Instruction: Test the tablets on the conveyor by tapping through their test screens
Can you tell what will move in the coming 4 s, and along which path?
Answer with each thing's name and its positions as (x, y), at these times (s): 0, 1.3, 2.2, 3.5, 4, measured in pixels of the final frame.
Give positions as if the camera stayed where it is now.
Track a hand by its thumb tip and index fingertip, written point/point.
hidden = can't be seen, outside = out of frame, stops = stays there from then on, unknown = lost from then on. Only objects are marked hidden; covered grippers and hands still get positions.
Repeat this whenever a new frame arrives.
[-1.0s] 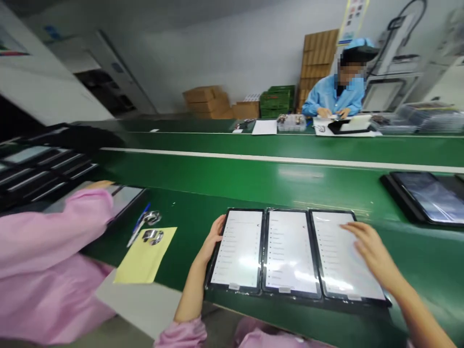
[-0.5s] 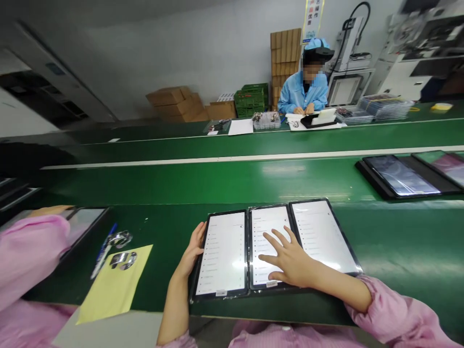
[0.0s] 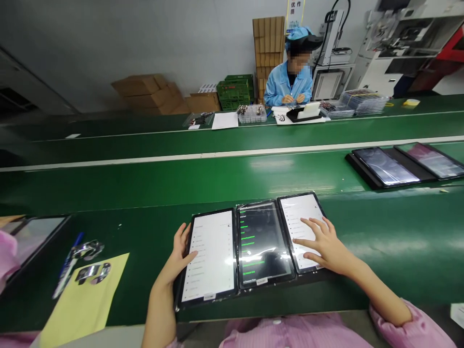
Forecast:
left hand: (199, 249)/(184, 223) (190, 248)/(182, 227) (190, 242)/(182, 226) (232, 235)/(235, 214) (209, 225)/(215, 221)
right hand: (301, 251)/(294, 241) (312, 247)/(308, 236) (263, 251)/(263, 229) (282, 217)/(279, 207) (293, 213)/(297, 208)

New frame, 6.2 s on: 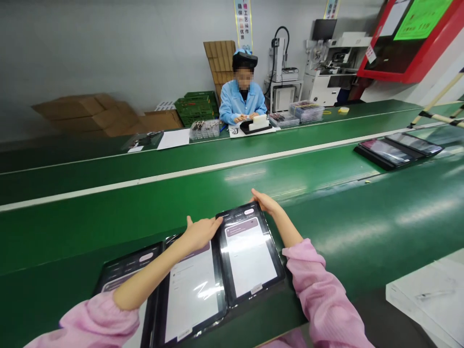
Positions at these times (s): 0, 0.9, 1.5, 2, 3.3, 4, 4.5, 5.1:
left hand: (216, 226)/(220, 220) (147, 253)/(152, 247) (91, 346)/(118, 335) (97, 294)/(106, 271) outside outside outside/(166, 341) (135, 329)/(149, 307)
right hand: (248, 188)/(250, 205) (246, 201)/(249, 208) (223, 332)/(221, 286) (216, 253)/(223, 240) (250, 260)/(251, 246) (231, 315)/(230, 286) (226, 341)/(227, 292) (267, 221)/(265, 214)

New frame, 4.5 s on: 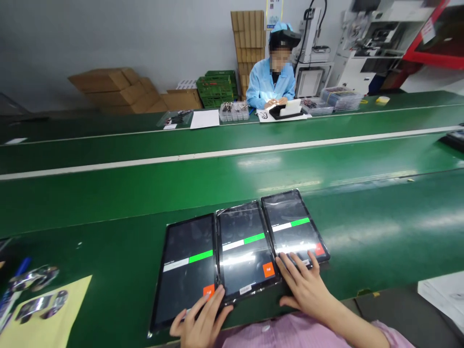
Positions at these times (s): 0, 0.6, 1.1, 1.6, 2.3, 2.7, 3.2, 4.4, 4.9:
left hand: (224, 304)/(227, 292) (209, 277)/(217, 263) (213, 228)/(208, 216) (216, 228)/(207, 216) (215, 225)/(208, 218) (257, 228)/(263, 212) (257, 228)/(262, 213) (151, 315)/(128, 293) (204, 313)/(216, 296)
right hand: (276, 299)/(275, 262) (307, 206)/(301, 199) (307, 207)/(305, 206) (307, 207)/(305, 204) (306, 207)/(303, 201) (306, 207)/(302, 201) (307, 208)/(302, 202) (328, 233)/(322, 221) (307, 269)/(297, 253)

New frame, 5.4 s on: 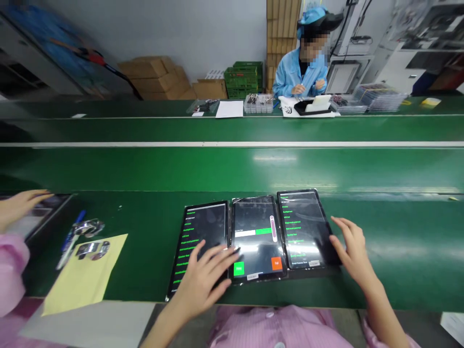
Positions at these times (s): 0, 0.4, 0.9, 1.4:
left hand: (224, 268)/(236, 251) (227, 204)/(223, 200) (227, 204)/(226, 199) (269, 207)/(269, 197)
right hand: (332, 233)/(329, 216) (320, 199)/(314, 194) unknown

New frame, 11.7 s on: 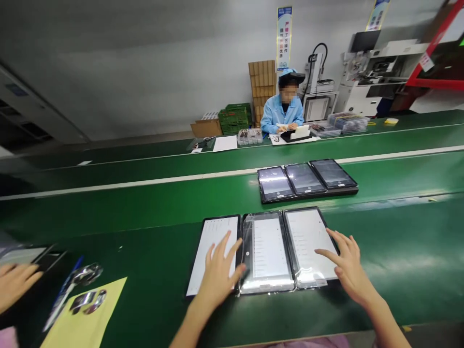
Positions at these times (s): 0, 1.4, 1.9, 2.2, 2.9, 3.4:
left hand: (242, 261)/(241, 240) (217, 268)/(205, 251) (231, 263)/(225, 252) (251, 259)/(247, 246) (201, 240)/(199, 232) (236, 231)/(239, 214)
right hand: (331, 268)/(313, 250) (323, 261)/(315, 246) (307, 252)/(304, 243) (308, 252)/(306, 238) (299, 228)/(301, 230) (268, 228)/(270, 219)

